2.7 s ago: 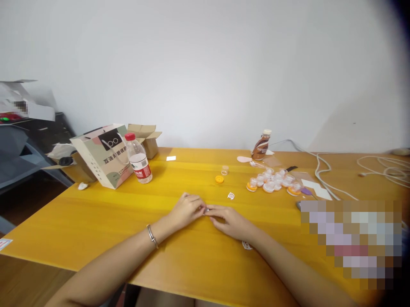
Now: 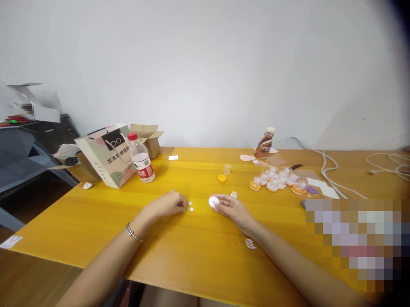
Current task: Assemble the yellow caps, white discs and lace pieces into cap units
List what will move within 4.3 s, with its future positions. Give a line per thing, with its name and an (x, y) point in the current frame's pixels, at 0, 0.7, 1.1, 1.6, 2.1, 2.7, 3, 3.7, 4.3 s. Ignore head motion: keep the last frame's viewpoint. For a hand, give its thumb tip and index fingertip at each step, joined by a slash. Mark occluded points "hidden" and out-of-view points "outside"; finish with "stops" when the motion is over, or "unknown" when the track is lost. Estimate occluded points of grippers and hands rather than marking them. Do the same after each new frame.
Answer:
large white disc: (213, 201) (213, 202) (213, 205) (214, 205) (214, 206) (209, 213) (209, 214) (217, 198) (213, 202)
yellow cap: (222, 177) (222, 177) (222, 177) (222, 177) (222, 177) (222, 177) (222, 177) (224, 177) (202, 196)
left hand: (184, 209)/(185, 212) (196, 202)/(196, 204) (211, 213)/(211, 212) (195, 212)/(195, 207) (200, 205)/(202, 207) (209, 207)/(210, 209) (210, 208)/(209, 207) (224, 183)/(228, 180) (199, 199)/(204, 192)
right hand: (215, 205)/(213, 197) (214, 208)/(213, 198) (214, 210)/(211, 201) (215, 207)/(213, 200) (215, 209)/(212, 201) (209, 215)/(205, 208) (208, 216)/(207, 209) (218, 203)/(218, 192) (213, 207)/(213, 197)

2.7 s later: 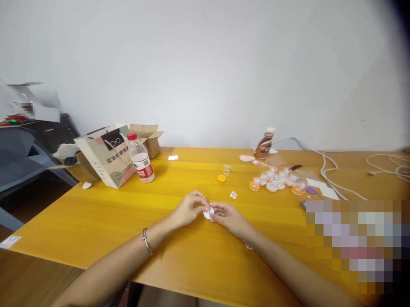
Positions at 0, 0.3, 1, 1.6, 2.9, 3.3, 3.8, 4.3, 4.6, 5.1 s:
large white disc: (208, 213) (208, 215) (217, 198) (212, 202) stops
yellow cap: (222, 177) (222, 177) (224, 177) (202, 196) (208, 203) stops
left hand: (208, 207)/(210, 209) (209, 209)/(209, 208) (224, 183)/(228, 180) (198, 199)/(203, 192) (209, 203)/(210, 202) (212, 205)/(213, 206) (212, 206)/(214, 206) (213, 211)/(214, 210) (211, 207)/(212, 207) (212, 206)/(211, 205)
right hand: (208, 215)/(204, 208) (207, 217)/(206, 209) (217, 204)/(217, 192) (212, 208)/(212, 198) (213, 210)/(211, 202) (212, 212)/(208, 203) (213, 213)/(209, 200) (212, 212)/(206, 205) (212, 211)/(209, 202) (212, 212)/(209, 202)

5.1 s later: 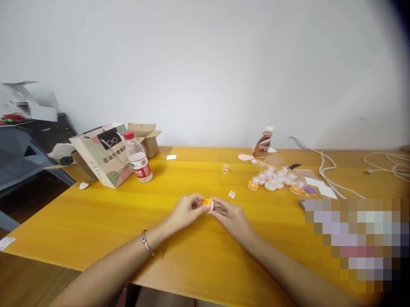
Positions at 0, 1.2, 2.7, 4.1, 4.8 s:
yellow cap: (208, 203) (198, 206) stops
cat-shaped white lace piece: (247, 245) (247, 245) (226, 196) (233, 185) (230, 191)
left hand: (210, 206)/(208, 205) (201, 213)/(205, 204) (227, 218)/(231, 218) (226, 191)/(231, 185) (228, 192)/(231, 188)
right hand: (210, 211)/(207, 202) (243, 228)/(242, 216) (226, 194)/(224, 195) (235, 186)/(234, 186) (231, 191)/(229, 188)

